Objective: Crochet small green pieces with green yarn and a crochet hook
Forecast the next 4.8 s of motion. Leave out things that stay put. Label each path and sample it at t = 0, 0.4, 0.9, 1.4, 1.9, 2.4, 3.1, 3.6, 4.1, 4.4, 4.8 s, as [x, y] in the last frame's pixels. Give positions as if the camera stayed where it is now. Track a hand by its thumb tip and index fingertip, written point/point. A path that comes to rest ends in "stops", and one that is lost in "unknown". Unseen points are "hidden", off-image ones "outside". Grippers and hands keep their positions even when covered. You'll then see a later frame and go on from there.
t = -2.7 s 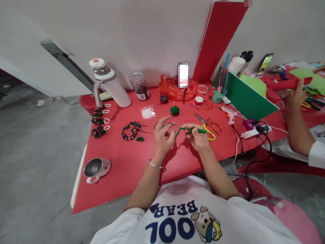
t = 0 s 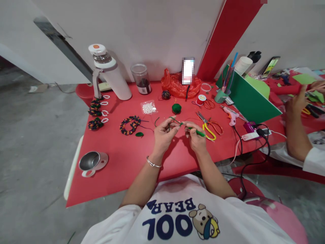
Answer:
green-handled crochet hook: [196, 131] [195, 131] [196, 131] [196, 131] [196, 131] [196, 132] [193, 132] [194, 129] [188, 137] [190, 128] [192, 123]
right hand: [192, 129]/[185, 126] [192, 129]/[185, 126] [192, 127]/[185, 125] [192, 128]/[186, 126] [192, 128]/[185, 127] [190, 130]/[184, 129] [184, 130]/[182, 127] [189, 128]/[185, 127] [180, 131]/[177, 128] [189, 125]/[184, 125] [191, 121]/[186, 124]

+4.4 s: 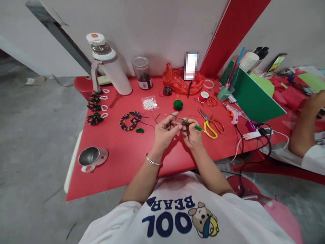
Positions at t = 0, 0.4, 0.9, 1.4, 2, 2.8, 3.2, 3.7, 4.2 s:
green-handled crochet hook: [193, 126] [196, 121] [193, 120] [191, 119] [190, 119] [189, 121] [190, 120] [191, 116] [193, 116]
small green crochet piece in progress: [183, 123] [183, 125] [182, 124] [178, 125] [179, 123] [176, 122] [176, 125] [178, 124] [179, 124]
left hand: [184, 126]/[179, 113] [184, 129]/[180, 115] [184, 129]/[179, 114] [179, 123]/[176, 114] [180, 121]/[174, 114] [178, 120]/[173, 112] [178, 123]/[176, 118] stops
right hand: [192, 123]/[186, 122] [194, 119]/[189, 122] [191, 118]/[186, 120] [188, 117]/[183, 118] [186, 115]/[181, 117] [182, 119]/[179, 118] [186, 118]/[180, 119] [189, 114]/[183, 119] [191, 113]/[185, 119]

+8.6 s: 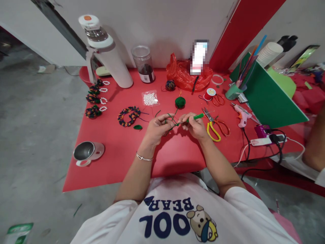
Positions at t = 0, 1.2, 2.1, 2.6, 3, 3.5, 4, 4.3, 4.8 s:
green-handled crochet hook: [193, 118] [188, 130] [183, 131] [185, 133] [186, 131] [187, 129] [190, 125] [189, 124] [185, 130]
small green crochet piece in progress: [177, 125] [172, 121] [172, 119] [173, 121] [171, 123] [171, 122] [173, 124] [174, 121] [173, 123]
left hand: [177, 124]/[175, 115] [174, 121]/[171, 111] [172, 119]/[168, 110] [173, 121]/[171, 113] [171, 122]/[170, 114] [169, 122]/[169, 114] [174, 124]/[173, 114] [174, 121]/[172, 112] [175, 121]/[171, 111]
right hand: [190, 116]/[183, 122] [177, 128]/[172, 122] [173, 131]/[172, 124] [174, 134]/[171, 126] [175, 133]/[172, 127] [177, 132]/[173, 128] [184, 126]/[177, 125] [181, 127]/[176, 122] [176, 128]/[173, 122]

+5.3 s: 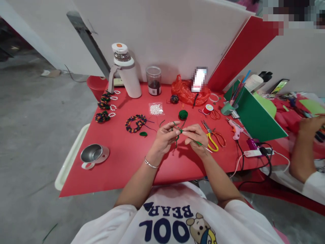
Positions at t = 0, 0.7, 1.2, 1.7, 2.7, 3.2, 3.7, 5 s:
green-handled crochet hook: [194, 141] [199, 143] [203, 143] [202, 143] [191, 143] [199, 132] [202, 132] [198, 140]
small green crochet piece in progress: [179, 133] [180, 135] [180, 136] [180, 136] [183, 133] stops
left hand: [182, 131]/[180, 123] [182, 134]/[182, 126] [182, 136]/[182, 127] [181, 136]/[182, 127] [185, 133]/[182, 123] [185, 138]/[184, 128] [184, 138]/[184, 128] [183, 135]/[182, 126]
right hand: [184, 143]/[181, 134] [188, 147]/[186, 139] [194, 146]/[188, 140] [193, 146]/[188, 140] [183, 139]/[181, 132] [196, 132]/[188, 133] [199, 131]/[192, 135] [189, 140]/[185, 139]

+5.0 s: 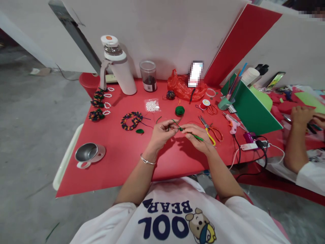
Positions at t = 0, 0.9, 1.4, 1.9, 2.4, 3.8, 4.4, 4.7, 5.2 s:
green-handled crochet hook: [194, 135] [198, 138] [198, 138] [197, 140] [200, 139] [216, 151] [204, 138] [195, 133] [192, 135]
small green crochet piece in progress: [181, 129] [184, 133] [183, 133] [183, 134] [187, 134] [200, 148] [182, 141] [175, 137] [180, 131]
left hand: [179, 130]/[178, 122] [179, 130]/[182, 129] [177, 128]/[179, 132] [176, 130]/[179, 132] [179, 134]/[181, 137] [186, 145]/[185, 143] [174, 124]/[181, 140] [167, 123]/[181, 136] [179, 129]/[175, 121]
right hand: [186, 135]/[181, 135] [189, 137]/[185, 137] [188, 138]/[185, 138] [187, 139]/[184, 139] [192, 138]/[188, 138] [207, 147]/[198, 146] [202, 133]/[188, 136] [190, 129]/[181, 132] [186, 131]/[179, 128]

